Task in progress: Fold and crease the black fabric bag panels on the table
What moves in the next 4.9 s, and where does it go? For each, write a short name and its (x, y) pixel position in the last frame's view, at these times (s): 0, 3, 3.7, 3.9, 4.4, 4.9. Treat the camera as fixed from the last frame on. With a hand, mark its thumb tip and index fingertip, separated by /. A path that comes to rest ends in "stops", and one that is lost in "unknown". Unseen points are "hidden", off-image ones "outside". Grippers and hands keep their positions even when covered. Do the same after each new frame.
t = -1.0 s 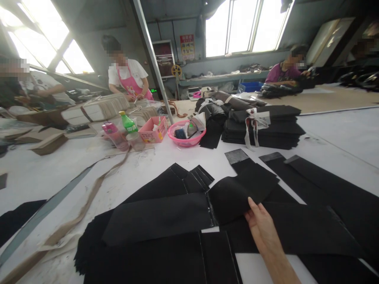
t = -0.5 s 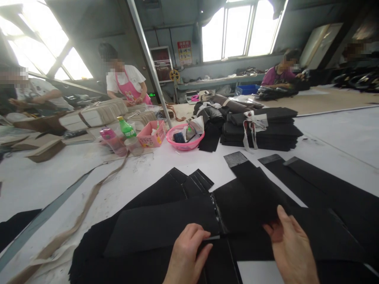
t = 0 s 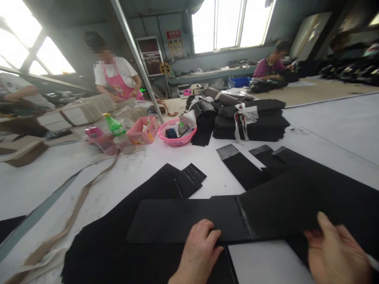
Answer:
right hand: (321, 216)/(325, 223) (241, 235)/(235, 221) (260, 250)/(256, 234) (259, 247)/(254, 233) (255, 245)/(248, 231) (258, 245)/(248, 232)

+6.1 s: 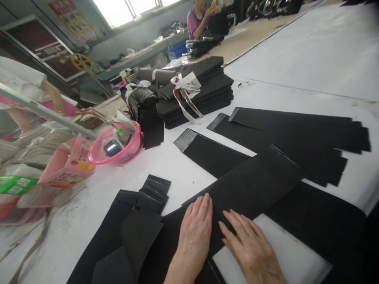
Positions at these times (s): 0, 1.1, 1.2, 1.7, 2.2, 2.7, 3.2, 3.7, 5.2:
left hand: (205, 215)/(212, 200) (225, 223)/(213, 200) (224, 223)/(213, 200) (216, 212)/(213, 201) (210, 208)/(212, 201) (205, 207)/(210, 197) (205, 209)/(209, 202) (202, 209)/(207, 201) (200, 210)/(207, 204)
right hand: (228, 234)/(219, 223) (243, 249)/(232, 235) (240, 246)/(229, 233) (234, 240)/(222, 228) (225, 220)/(215, 212) (232, 232)/(221, 222) (221, 213)/(211, 204) (217, 208)/(210, 198) (248, 250)/(242, 254)

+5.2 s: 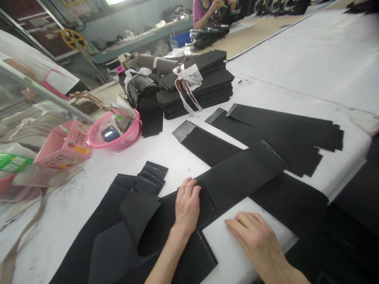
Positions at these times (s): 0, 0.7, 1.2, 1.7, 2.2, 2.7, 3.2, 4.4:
left hand: (194, 192)/(201, 188) (189, 234)/(187, 223) (151, 254)/(148, 237) (140, 240)/(138, 223) (152, 209)/(149, 208) (151, 212)/(149, 215) (154, 212)/(151, 214) (188, 202)/(197, 193)
right hand: (233, 222)/(227, 226) (219, 213)/(216, 211) (211, 215)/(204, 205) (214, 212)/(206, 202) (213, 210)/(206, 201) (213, 208)/(206, 204) (207, 197)/(200, 190) (203, 196)/(197, 186)

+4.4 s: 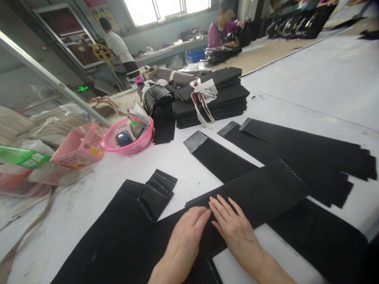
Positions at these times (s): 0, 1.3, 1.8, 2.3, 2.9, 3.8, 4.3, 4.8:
long black fabric panel with center seam: (213, 217) (220, 219) stops
left hand: (199, 222)/(209, 212) (210, 218)/(216, 208) (211, 221)/(218, 212) (211, 225)/(218, 215) (216, 231)/(218, 216) (220, 235)/(220, 218) (219, 237)/(220, 218) (221, 236)/(218, 210)
right hand: (216, 217)/(209, 204) (229, 228)/(221, 216) (229, 229)/(220, 219) (235, 241)/(224, 230) (241, 251)/(230, 243) (237, 250)/(222, 240) (233, 241)/(224, 229) (239, 246)/(227, 234)

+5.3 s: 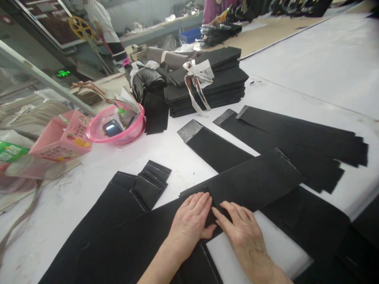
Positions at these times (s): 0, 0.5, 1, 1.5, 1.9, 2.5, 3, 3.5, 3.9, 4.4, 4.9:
long black fabric panel with center seam: (213, 209) (214, 209) (213, 210) (207, 216) (191, 241) hidden outside outside outside outside outside
left hand: (213, 222)/(212, 199) (212, 222)/(211, 200) (210, 227)/(208, 211) (205, 234)/(205, 222) (187, 238)/(184, 231) unknown
right hand: (221, 218)/(214, 208) (235, 235)/(222, 227) (221, 219)/(223, 219) (214, 222)/(219, 232) (206, 250)/(211, 257) unknown

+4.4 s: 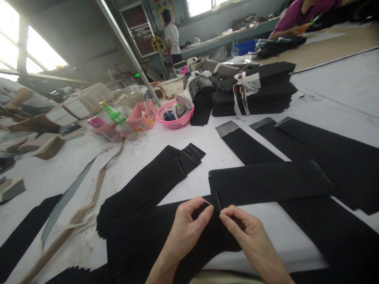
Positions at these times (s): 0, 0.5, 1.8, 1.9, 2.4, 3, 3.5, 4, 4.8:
long black fabric panel with center seam: (213, 221) (216, 222) (219, 223) (219, 222) (219, 220) (235, 222) (238, 221) (237, 220) (225, 220)
left hand: (212, 207)/(213, 217) (217, 208)/(217, 215) (215, 205)/(217, 212) (214, 203)/(217, 210) (213, 200)/(215, 213) (222, 229)/(230, 233) (237, 241)/(245, 244) (233, 238)/(242, 242) (210, 219)/(218, 218)
right hand: (222, 215)/(220, 221) (223, 213)/(226, 228) (230, 216)/(231, 229) (232, 216)/(234, 231) (232, 215)/(234, 228) (250, 211)/(247, 213) (249, 208)/(248, 210) (248, 207)/(245, 202) (241, 220)/(238, 221)

